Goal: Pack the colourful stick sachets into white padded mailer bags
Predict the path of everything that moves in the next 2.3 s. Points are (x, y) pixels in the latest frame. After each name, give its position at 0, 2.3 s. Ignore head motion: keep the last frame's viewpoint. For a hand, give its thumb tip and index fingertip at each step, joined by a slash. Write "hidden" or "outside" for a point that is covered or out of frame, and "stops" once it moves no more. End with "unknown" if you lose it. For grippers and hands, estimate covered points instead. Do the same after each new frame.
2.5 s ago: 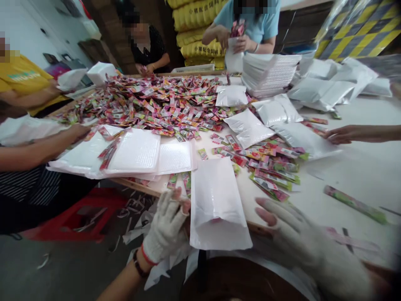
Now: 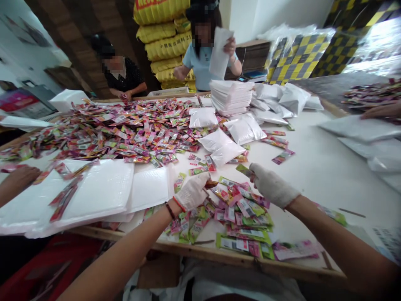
bunch of colourful stick sachets: (244, 171) (276, 192)
right hand: (254, 177)/(248, 175) (272, 199)/(267, 189)

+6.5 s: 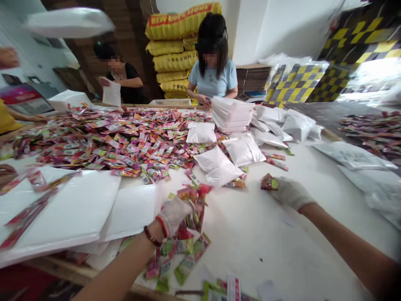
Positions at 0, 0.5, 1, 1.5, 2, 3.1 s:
white padded mailer bag: (132, 211) (132, 211) (132, 211) (136, 207) (164, 190) (194, 208)
bunch of colourful stick sachets: (269, 182) (223, 223) (242, 238) (244, 234) (256, 233) (241, 256)
right hand: (272, 188)/(273, 185) (213, 248)/(219, 218) (232, 243)/(231, 227) (236, 242)/(232, 230) (248, 241)/(244, 220) (229, 242)/(232, 239)

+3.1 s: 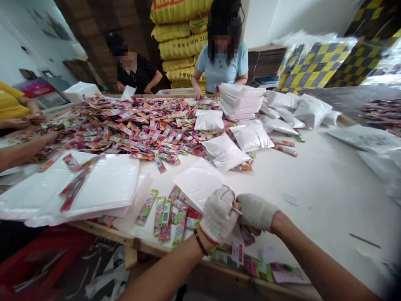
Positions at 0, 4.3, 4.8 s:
white padded mailer bag: (202, 186) (204, 239) (200, 253)
left hand: (233, 200)/(235, 201) outside (186, 295)/outside

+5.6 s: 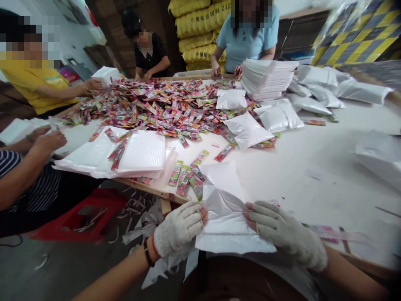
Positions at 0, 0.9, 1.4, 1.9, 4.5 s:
white padded mailer bag: (227, 209) (226, 211) (229, 208) (229, 196) hidden
left hand: (204, 230)/(214, 223) (255, 199)/(255, 167) (199, 229)/(213, 220) (208, 215)/(208, 224) (217, 156)/(221, 139)
right hand: (258, 228)/(243, 223) (269, 229)/(255, 229) (276, 237)/(258, 227) (264, 211)/(271, 228) (266, 164)/(270, 132)

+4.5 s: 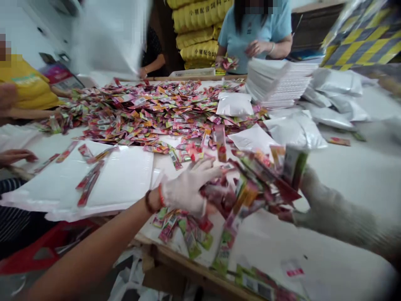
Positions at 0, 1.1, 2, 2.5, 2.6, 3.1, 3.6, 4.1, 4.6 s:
bunch of colourful stick sachets: (251, 188) (241, 213) (238, 212) (238, 212) (238, 212) (242, 217) (240, 211) (240, 226) (262, 245)
right hand: (284, 211)/(289, 162) (250, 180)/(244, 180) (306, 186)/(303, 183) (285, 183)/(283, 183) (302, 191)/(293, 185) (307, 208)/(299, 202) (260, 185)/(264, 186) (258, 219)/(247, 211) (306, 272)/(290, 266)

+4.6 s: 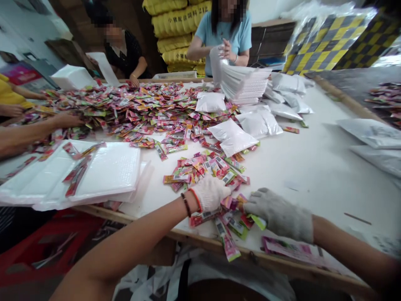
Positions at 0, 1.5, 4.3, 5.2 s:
white padded mailer bag: (109, 171) (109, 171) (186, 193) (187, 191)
bunch of colourful stick sachets: (231, 205) (225, 265) (228, 202) (226, 193)
left hand: (222, 197)/(226, 195) (224, 254)/(221, 248) (223, 188)/(225, 188) (215, 187)/(215, 194)
right hand: (259, 216)/(249, 215) (234, 178)/(229, 173) (233, 211)/(228, 202) (229, 203)/(226, 190)

